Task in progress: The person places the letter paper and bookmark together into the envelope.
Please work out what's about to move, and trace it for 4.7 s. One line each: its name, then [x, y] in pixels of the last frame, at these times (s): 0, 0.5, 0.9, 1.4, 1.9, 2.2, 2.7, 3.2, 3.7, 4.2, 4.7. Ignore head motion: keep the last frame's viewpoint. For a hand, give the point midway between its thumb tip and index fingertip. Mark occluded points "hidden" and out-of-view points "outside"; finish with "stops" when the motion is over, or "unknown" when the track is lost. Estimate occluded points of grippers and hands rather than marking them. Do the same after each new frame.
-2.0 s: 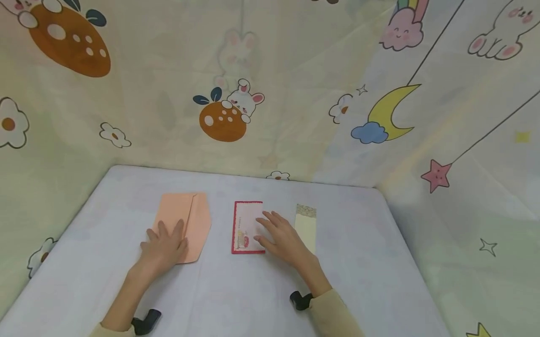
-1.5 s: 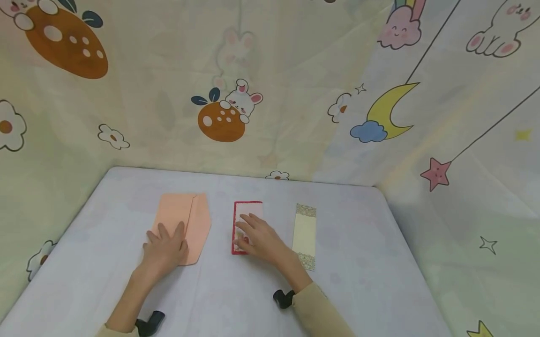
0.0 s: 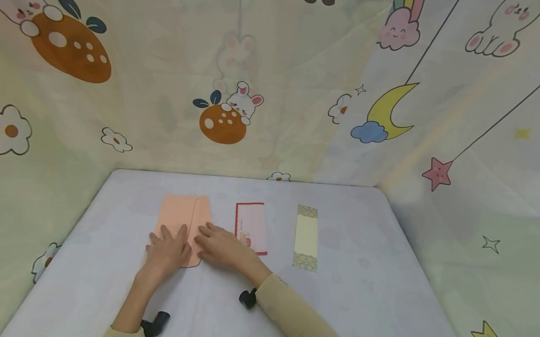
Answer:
left hand: [187, 236] [188, 235] [190, 242] [189, 257] stops
right hand: [198, 248] [197, 251] [197, 252] [196, 252] [195, 251] [199, 247] [226, 235] [252, 230] [255, 234] [262, 228] [263, 231]

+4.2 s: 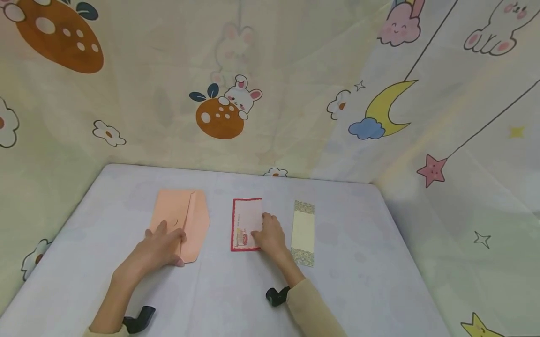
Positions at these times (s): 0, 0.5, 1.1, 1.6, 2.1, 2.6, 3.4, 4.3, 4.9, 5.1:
red-bordered letter paper: [246, 224] [245, 225] [244, 223] [232, 223] [219, 224] [211, 224] [201, 225] [194, 224] stops
right hand: [259, 225] [261, 227] [259, 225] [248, 224] [235, 225] [227, 225] [215, 224] [204, 224] [198, 225] [197, 225]

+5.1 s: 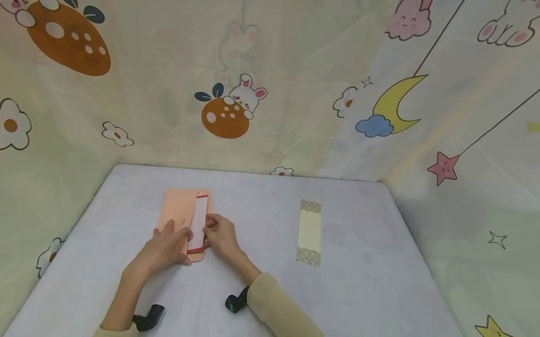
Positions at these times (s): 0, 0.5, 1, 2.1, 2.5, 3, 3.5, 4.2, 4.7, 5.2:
right hand: [204, 225] [201, 226] [197, 226] [193, 226] [194, 226] [201, 229] [223, 233] [252, 235] [274, 237] [300, 232]

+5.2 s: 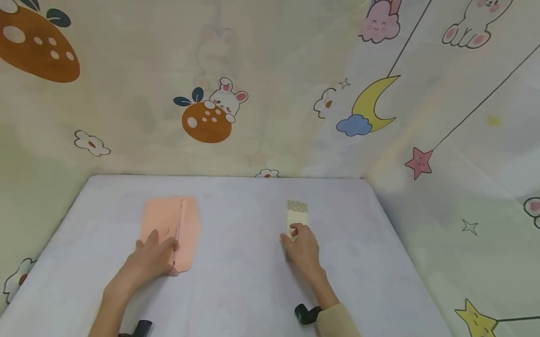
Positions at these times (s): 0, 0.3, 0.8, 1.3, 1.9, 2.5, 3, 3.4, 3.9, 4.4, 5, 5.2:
cream bookmark with patterned ends: [298, 229] [298, 229] [296, 231] [296, 231] [296, 231] [294, 232] [289, 232] [283, 232] [276, 230] [268, 230] [256, 231] [252, 232]
right hand: [287, 233] [299, 232] [296, 238] [301, 232] [307, 227] [308, 230] [302, 229] [296, 229] [288, 227] [280, 226] [268, 226] [265, 227]

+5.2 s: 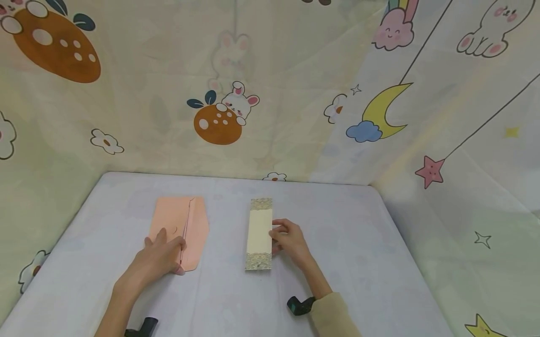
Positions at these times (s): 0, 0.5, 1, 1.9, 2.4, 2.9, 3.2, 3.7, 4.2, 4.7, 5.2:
cream bookmark with patterned ends: [259, 234] [252, 235] [245, 236] [231, 237] [224, 236] [215, 234] [211, 234] [208, 231] [203, 230] [198, 231] [196, 232]
right hand: [272, 229] [265, 230] [257, 230] [243, 231] [234, 229] [226, 228] [222, 227] [218, 225] [214, 225] [210, 226] [207, 227]

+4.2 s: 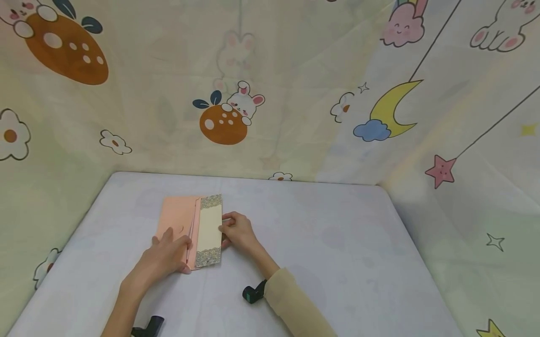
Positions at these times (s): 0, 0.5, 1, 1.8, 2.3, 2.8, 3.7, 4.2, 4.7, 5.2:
cream bookmark with patterned ends: [209, 230] [204, 231] [202, 232] [201, 232] [200, 232] [198, 232] [195, 232] [192, 233] [190, 234] hidden
right hand: [220, 225] [216, 226] [213, 227] [210, 231] [208, 235] [205, 236] [199, 236] [194, 238] [192, 239] [197, 237]

